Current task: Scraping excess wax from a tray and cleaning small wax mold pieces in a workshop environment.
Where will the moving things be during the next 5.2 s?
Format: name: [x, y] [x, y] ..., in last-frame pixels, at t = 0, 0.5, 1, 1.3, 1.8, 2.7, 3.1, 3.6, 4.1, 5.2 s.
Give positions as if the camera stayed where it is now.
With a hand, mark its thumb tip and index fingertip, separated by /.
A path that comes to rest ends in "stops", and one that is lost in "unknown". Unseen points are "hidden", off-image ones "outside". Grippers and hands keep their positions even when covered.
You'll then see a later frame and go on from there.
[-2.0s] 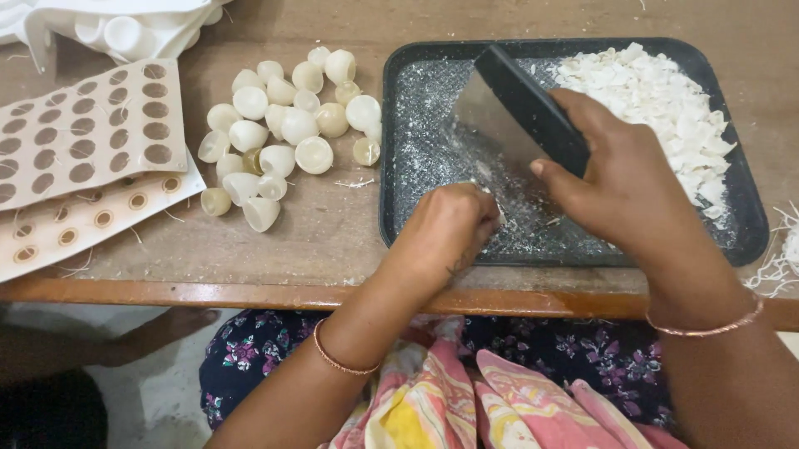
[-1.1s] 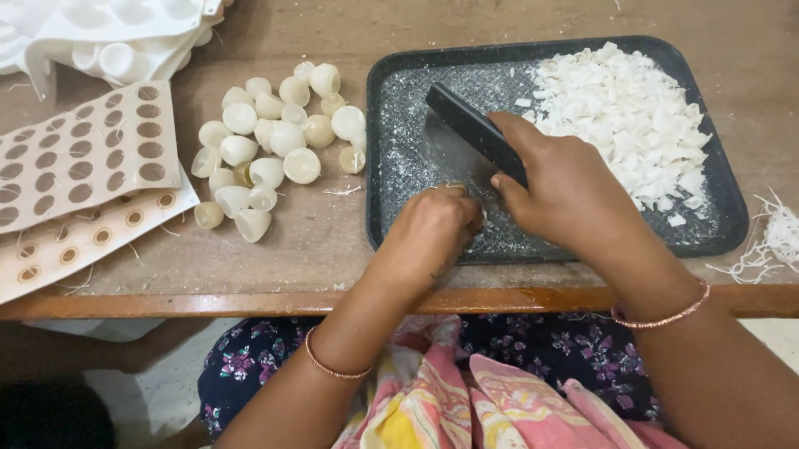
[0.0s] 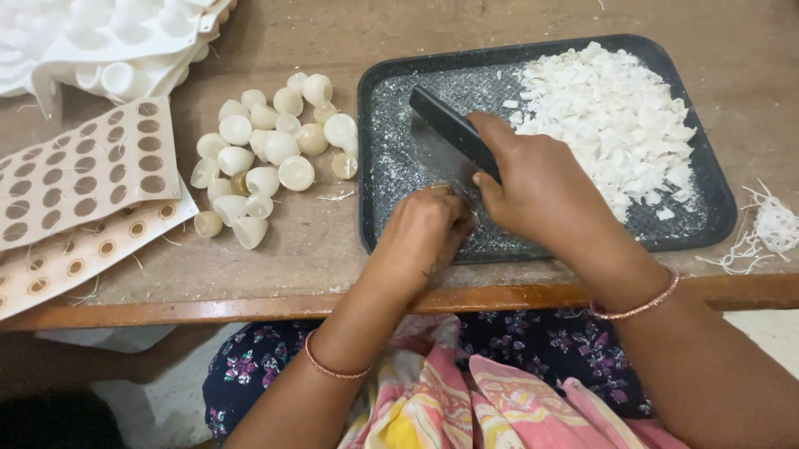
metal bench scraper with black handle: [452, 143] [493, 128] [488, 133] [495, 133] [478, 136] [467, 140] [480, 129] [474, 129] [472, 149] [490, 155]
left hand: [466, 225]/[462, 223] [464, 225]/[468, 216] [468, 227]/[465, 223] [476, 223]/[476, 213] [457, 233]/[462, 230] [458, 229]/[462, 230] [468, 223]/[460, 226] [468, 226]/[461, 225] [465, 222]/[459, 225] [466, 233]/[460, 214]
right hand: [482, 181]/[479, 116] [515, 166]/[522, 99] [509, 174]/[517, 106] [515, 170]/[525, 105] [501, 171]/[510, 102] [491, 177]/[494, 111] [495, 158]/[498, 100] [494, 164]/[505, 93] [496, 185]/[493, 118] [512, 181]/[507, 125]

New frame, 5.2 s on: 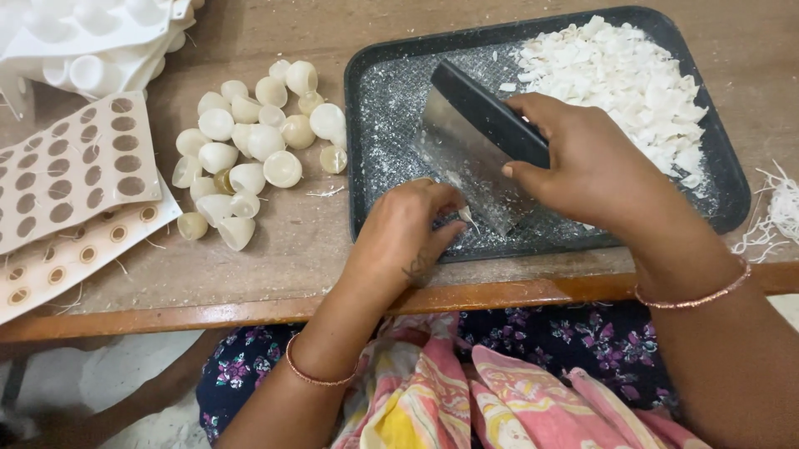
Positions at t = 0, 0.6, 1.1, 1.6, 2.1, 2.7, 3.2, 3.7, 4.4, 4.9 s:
metal bench scraper with black handle: [482, 143] [471, 144] [448, 132] [428, 133] [475, 138] [477, 140] [475, 141] [448, 149] [442, 131] [438, 139]
left hand: [461, 228]/[454, 208] [463, 221]/[461, 210] [461, 221]/[458, 220] [460, 217]/[459, 214] [451, 227]/[444, 218] [455, 222]/[447, 218] [455, 221]/[451, 218] [457, 224]/[445, 222] stops
right hand: [506, 171]/[499, 111] [502, 191]/[516, 155] [477, 176]/[494, 128] [463, 171]/[473, 131] [496, 163]/[509, 130] [498, 171]/[513, 131] [493, 172]/[509, 129] [474, 187]/[487, 139] [466, 171]/[475, 130] [468, 179]/[480, 134]

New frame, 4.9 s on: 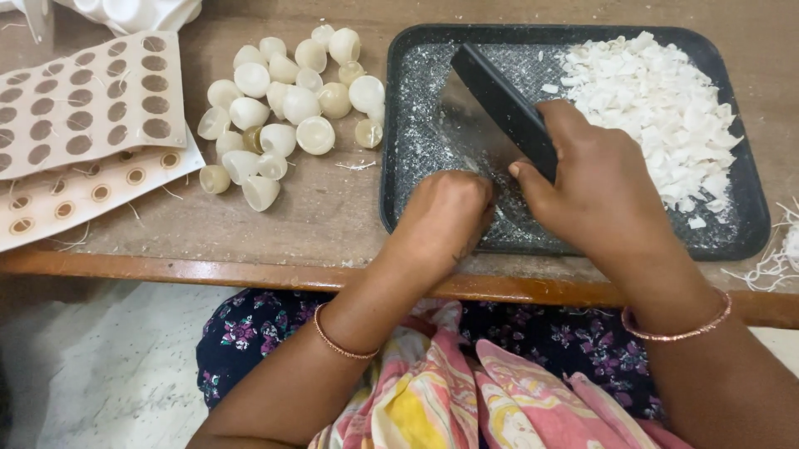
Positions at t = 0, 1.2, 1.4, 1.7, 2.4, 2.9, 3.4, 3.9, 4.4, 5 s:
metal bench scraper with black handle: [494, 125] [531, 114] [534, 112] [535, 108] [560, 102] [552, 111] [504, 127] [497, 132] [488, 128] [517, 117]
small wax fragment: hidden [498, 203] [498, 202] [506, 199] [526, 190] hidden hidden hidden hidden hidden
left hand: [486, 206]/[479, 208] [484, 202]/[490, 203] [486, 205]/[499, 188] [497, 210]/[497, 209] [511, 189]/[507, 180] [464, 195]/[485, 182] [466, 199]/[469, 196] [464, 203]/[467, 195] [463, 205]/[467, 198] [460, 205]/[464, 202]
right hand: [517, 167]/[536, 126] [543, 146]/[567, 111] [546, 149]/[565, 113] [552, 147]/[574, 110] [577, 134]/[606, 91] [567, 147]/[590, 103] [526, 171]/[546, 118] [518, 176]/[536, 127] [512, 167]/[538, 134] [528, 151]/[546, 124]

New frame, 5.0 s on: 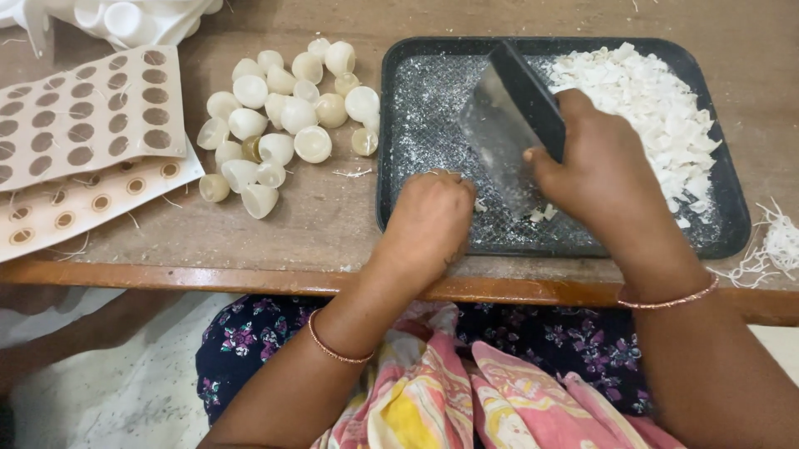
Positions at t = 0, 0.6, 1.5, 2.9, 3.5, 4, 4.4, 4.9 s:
metal bench scraper with black handle: [512, 122] [483, 131] [528, 141] [517, 145] stops
short white wick string: hidden hidden [481, 178] hidden [481, 183] [484, 182] [497, 164] hidden
left hand: [457, 209]/[461, 206] [449, 215]/[453, 208] [470, 183]/[467, 194] [412, 178]/[416, 170] [464, 187]/[465, 185] [484, 188]/[480, 178] [475, 187]/[469, 188] [473, 194]/[462, 193]
right hand: [524, 156]/[541, 130] [498, 172]/[517, 137] [541, 165]/[559, 124] [509, 187]/[507, 182] [490, 184]/[487, 161] [495, 185]/[498, 176] [516, 157]/[521, 158] [697, 100]/[712, 98]

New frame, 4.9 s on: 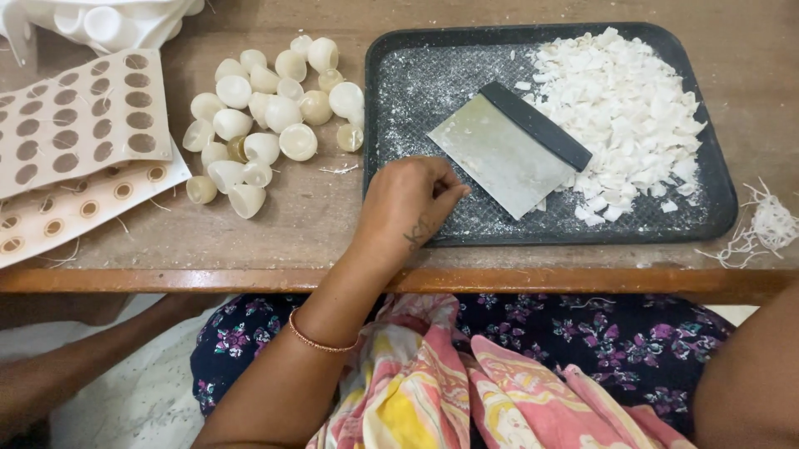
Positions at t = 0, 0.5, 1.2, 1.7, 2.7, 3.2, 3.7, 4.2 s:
metal bench scraper with black handle: [508, 150] [508, 150] [508, 148] [569, 114] [477, 148] [519, 112] [557, 105] [505, 118]
cream dome-shaped wax piece: [298, 141] [298, 141] [305, 138] [310, 134] [359, 114] [367, 114] [406, 117] [405, 114]
left hand: [465, 189]/[454, 189] [318, 146]/[295, 112] [315, 159]/[293, 124] [321, 152]/[284, 125] [375, 135]/[342, 107] [382, 133]/[351, 106] [414, 123]/[407, 115] [404, 117]/[403, 115]
right hand: [692, 87]/[707, 84] [674, 100]/[696, 97] [529, 180]/[571, 108] [583, 154]/[627, 96] [507, 181]/[503, 133] [540, 134]/[562, 82] [588, 126]/[613, 77] [510, 148]/[510, 90]

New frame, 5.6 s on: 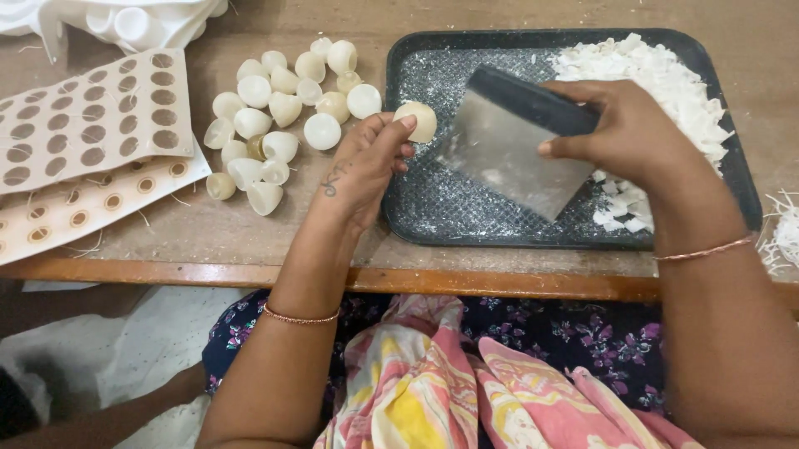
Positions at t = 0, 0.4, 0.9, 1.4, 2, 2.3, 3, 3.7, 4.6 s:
metal bench scraper with black handle: [519, 140] [538, 154] [538, 144] [497, 193] [472, 157] [550, 88] [509, 130] [463, 102] [486, 136]
cream dome-shaped wax piece: [416, 121] [418, 121] [414, 116] [385, 90] [389, 90] [407, 107] [409, 120] [403, 116] [403, 116]
left hand: [414, 118]/[418, 127] [415, 117]/[419, 127] [407, 112]/[417, 125] [364, 85]/[388, 99] [371, 86]/[395, 103] [401, 102]/[408, 110] [414, 115]/[408, 119] [402, 111]/[405, 121] [399, 108]/[405, 121]
right hand: [537, 160]/[537, 97] [566, 167]/[568, 107] [556, 165]/[556, 104] [546, 194]/[512, 176] [520, 174]/[495, 160] [577, 120]/[571, 90] [556, 147]/[545, 143] [518, 131]/[501, 120] [537, 176]/[523, 165]

